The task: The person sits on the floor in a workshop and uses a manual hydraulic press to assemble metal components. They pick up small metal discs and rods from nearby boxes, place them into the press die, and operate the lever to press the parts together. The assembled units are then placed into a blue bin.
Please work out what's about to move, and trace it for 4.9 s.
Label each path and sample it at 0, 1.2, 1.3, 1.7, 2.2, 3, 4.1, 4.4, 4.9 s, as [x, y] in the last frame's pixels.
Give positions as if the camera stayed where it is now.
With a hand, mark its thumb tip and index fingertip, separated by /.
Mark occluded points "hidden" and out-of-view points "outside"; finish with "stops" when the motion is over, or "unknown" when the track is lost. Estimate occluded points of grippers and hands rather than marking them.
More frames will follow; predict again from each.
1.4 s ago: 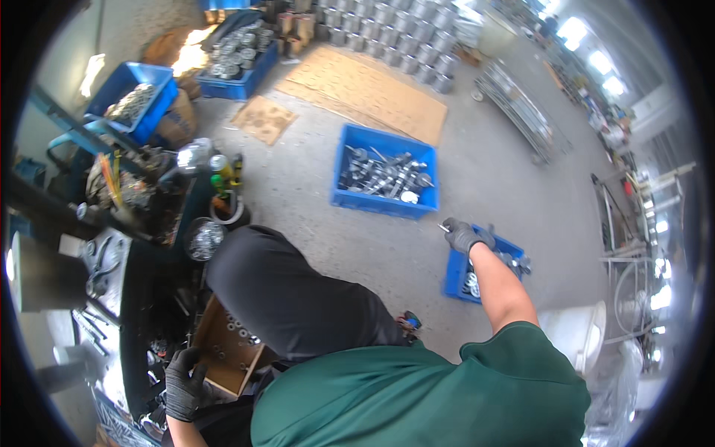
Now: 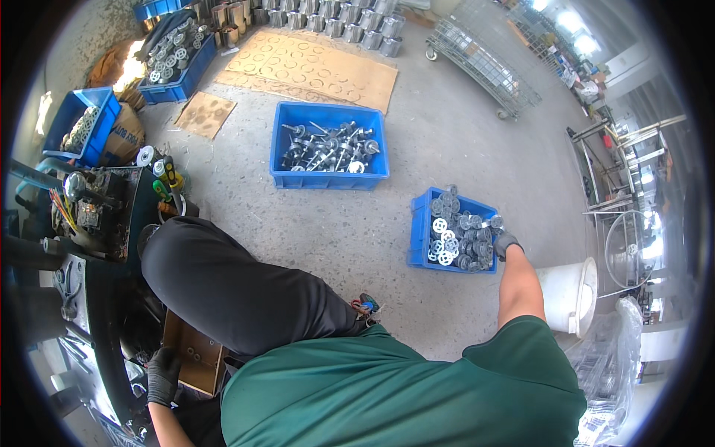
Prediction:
round perforated metal disc: hidden hidden hidden [388, 189] [95, 360] [121, 388] [128, 399] stops
round perforated metal disc: hidden hidden hidden [400, 208] [103, 369] [91, 401] [131, 367] [140, 373] [113, 374]
round perforated metal disc: hidden hidden hidden hidden hidden [88, 366] hidden hidden [114, 344]
thin steel shaft with collar: hidden hidden hidden hidden hidden hidden [140, 305] [142, 307] [144, 351]
left hand: [177, 362]/[173, 353] [188, 350]/[181, 339] [188, 349]/[181, 336] [172, 344]/[163, 325] [101, 379]/[93, 326] [107, 386]/[122, 376] [149, 352]/[141, 339] [156, 354]/[149, 343] [122, 365]/[119, 345]
right hand: [498, 244]/[499, 247] [463, 229]/[477, 217] [458, 224]/[470, 212] [411, 192]/[398, 193] [115, 357]/[94, 311] [90, 361]/[93, 364] [158, 356]/[121, 342] [168, 362]/[131, 349] [113, 340]/[108, 332]

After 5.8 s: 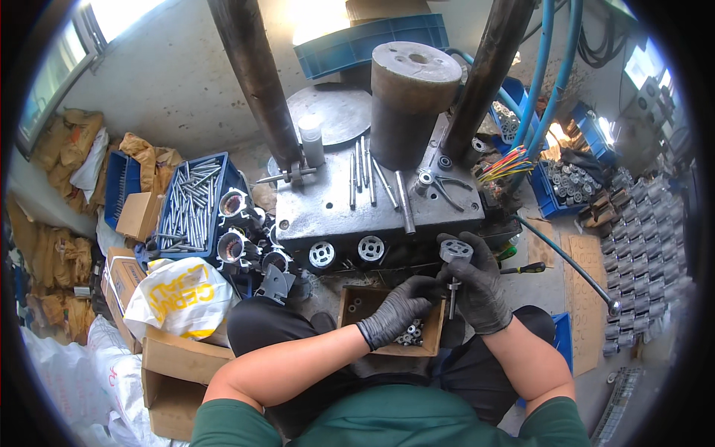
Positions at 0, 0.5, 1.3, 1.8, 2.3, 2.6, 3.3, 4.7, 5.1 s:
round perforated metal disc: [456, 250] [476, 188] [421, 52] stops
thin steel shaft with collar: [452, 297] [420, 266] [419, 239] [415, 243] [414, 152] [406, 70] [394, 47] hidden hidden
thick steel pressing tube: [404, 202] [404, 202] [404, 202] [405, 201] [395, 153] [335, 29] outside outside outside
blue press lever with ball knob: [569, 259] [569, 259] [569, 259] [569, 259] [574, 251] [577, 206] [569, 196] [545, 271] [547, 271]
left hand: [431, 301]/[434, 280] [436, 286]/[437, 287] [430, 250]/[425, 235] [426, 253]/[419, 237] [413, 213]/[405, 176] [405, 66]/[386, 44] [398, 31]/[394, 13] [420, 35]/[410, 21] [422, 36]/[411, 22]
right hand: [455, 265]/[459, 233] [478, 198]/[484, 168] [417, 63]/[425, 50] [538, 185]/[529, 166] [609, 259]/[611, 250] [609, 149]/[614, 134] [592, 134]/[597, 131] [548, 340]/[556, 342] [550, 337]/[558, 340]

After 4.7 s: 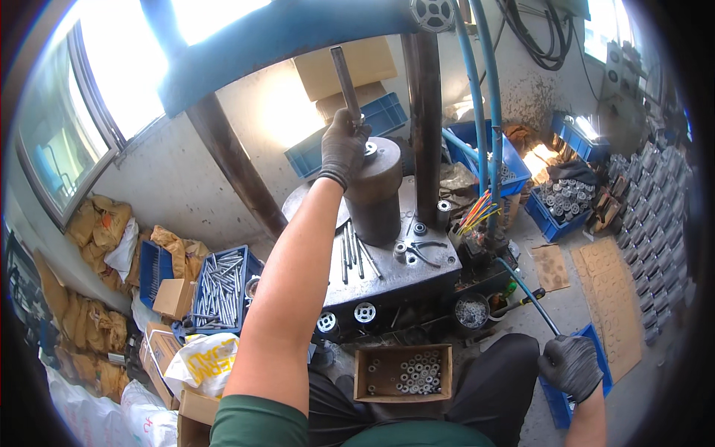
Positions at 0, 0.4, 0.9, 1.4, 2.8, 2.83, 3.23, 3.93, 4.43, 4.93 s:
thick steel pressing tube: [346, 84] [347, 85] [353, 89] [356, 84] [358, 100] [357, 100] [357, 101] [355, 104] [357, 102] [415, 163]
blue press lever with ball knob: [531, 297] [532, 296] [537, 272] [541, 268] [536, 292] [535, 291] [535, 288] [533, 284] [538, 231] [537, 225]
left hand: [368, 128]/[357, 118] [369, 128]/[358, 118] [369, 132]/[364, 119] [372, 129]/[364, 119] [358, 132]/[365, 121] [360, 133]/[366, 121] [361, 132]/[367, 120] [358, 134]/[366, 122] [365, 132]/[367, 120] [393, 170]/[391, 147]
right hand: [544, 360]/[553, 359] [544, 357]/[555, 357] [567, 279]/[567, 267] [575, 281]/[566, 262] [554, 352]/[550, 343] [555, 349]/[550, 338] [556, 342]/[552, 335] [560, 331]/[557, 320] [559, 161]/[559, 156] [553, 159]/[549, 144]

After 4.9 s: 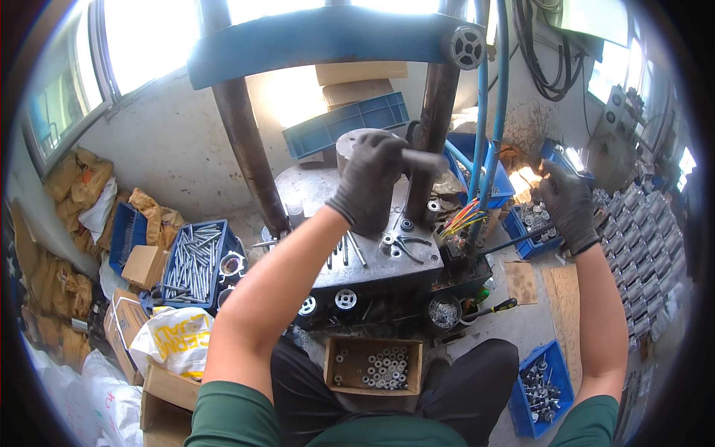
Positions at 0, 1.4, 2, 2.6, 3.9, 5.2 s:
round perforated metal disc: hidden [330, 280] [287, 255] stops
thin steel shaft with collar: hidden [316, 274] [283, 256] stops
thick steel pressing tube: [420, 161] [370, 256] stops
blue press lever with ball knob: [521, 238] [523, 286] stops
thin steel shaft: [331, 246] [331, 246] [331, 246] [329, 254] [363, 280] [387, 296]
small metal collar ring: hidden hidden hidden [388, 248] [402, 263] [390, 284]
left hand: [400, 163]/[404, 141] [315, 267]/[311, 262] [273, 253]/[262, 241] [328, 274]/[322, 263] [363, 292]/[362, 275] [388, 313]/[387, 297]
right hand: [546, 180]/[544, 166] [411, 279]/[411, 271] [402, 255]/[399, 245] [395, 251]/[391, 241] [409, 265]/[404, 254] [393, 277]/[379, 274]

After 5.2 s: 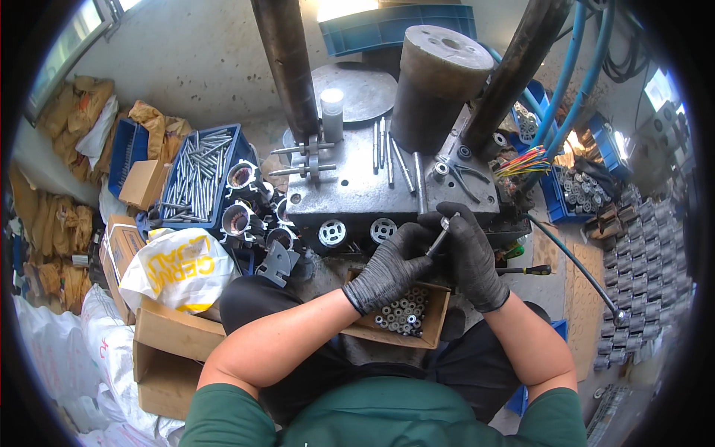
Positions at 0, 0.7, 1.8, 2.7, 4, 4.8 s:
round perforated metal disc: [383, 230] [382, 234] [498, 107] [452, 42] [460, 39] [460, 39]
thick steel pressing tube: [420, 183] [420, 183] [420, 183] [418, 181] outside outside
blue press lever with ball knob: [577, 261] [577, 261] [577, 261] [577, 261] [581, 214] [583, 215]
thin steel shaft: [440, 238] [355, 165] [428, 238] [430, 231] [422, 45] hidden
small metal collar ring: [446, 223] [352, 159] [428, 232] [429, 221] hidden hidden
left hand: [437, 260]/[435, 238] [376, 181]/[356, 147] [436, 243]/[433, 229] [437, 238]/[429, 218] [432, 37]/[414, 17] [441, 25]/[443, 10]
right hand: [454, 216]/[434, 208] [387, 231]/[382, 233] [511, 122]/[510, 104] [462, 52]/[460, 53] [626, 175]/[634, 155] [618, 176]/[623, 160]

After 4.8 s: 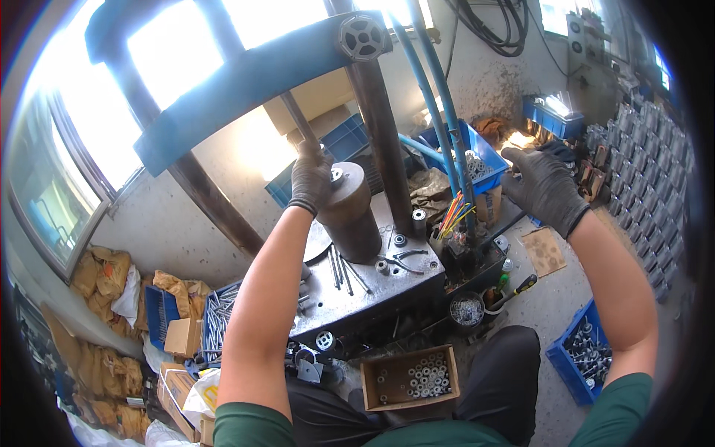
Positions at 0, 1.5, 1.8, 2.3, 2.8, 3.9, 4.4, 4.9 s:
thick steel pressing tube: [299, 120] [313, 117] [316, 121] [314, 120] [316, 122] [319, 128] stops
blue press lever with ball knob: [511, 225] [520, 285] [519, 279] [510, 236] [522, 282] [523, 278] [521, 276] [516, 267]
left hand: [328, 160]/[323, 148] [328, 147]/[326, 150] [321, 153]/[329, 149] [316, 157]/[327, 152] [314, 155]/[324, 150] [323, 158]/[332, 151] stops
right hand: [507, 175]/[508, 154] [540, 345]/[550, 342] [542, 335]/[541, 325] [526, 179]/[517, 158] [545, 339]/[545, 333] [553, 328]/[544, 321] [548, 325]/[542, 317] [552, 284]/[546, 275]

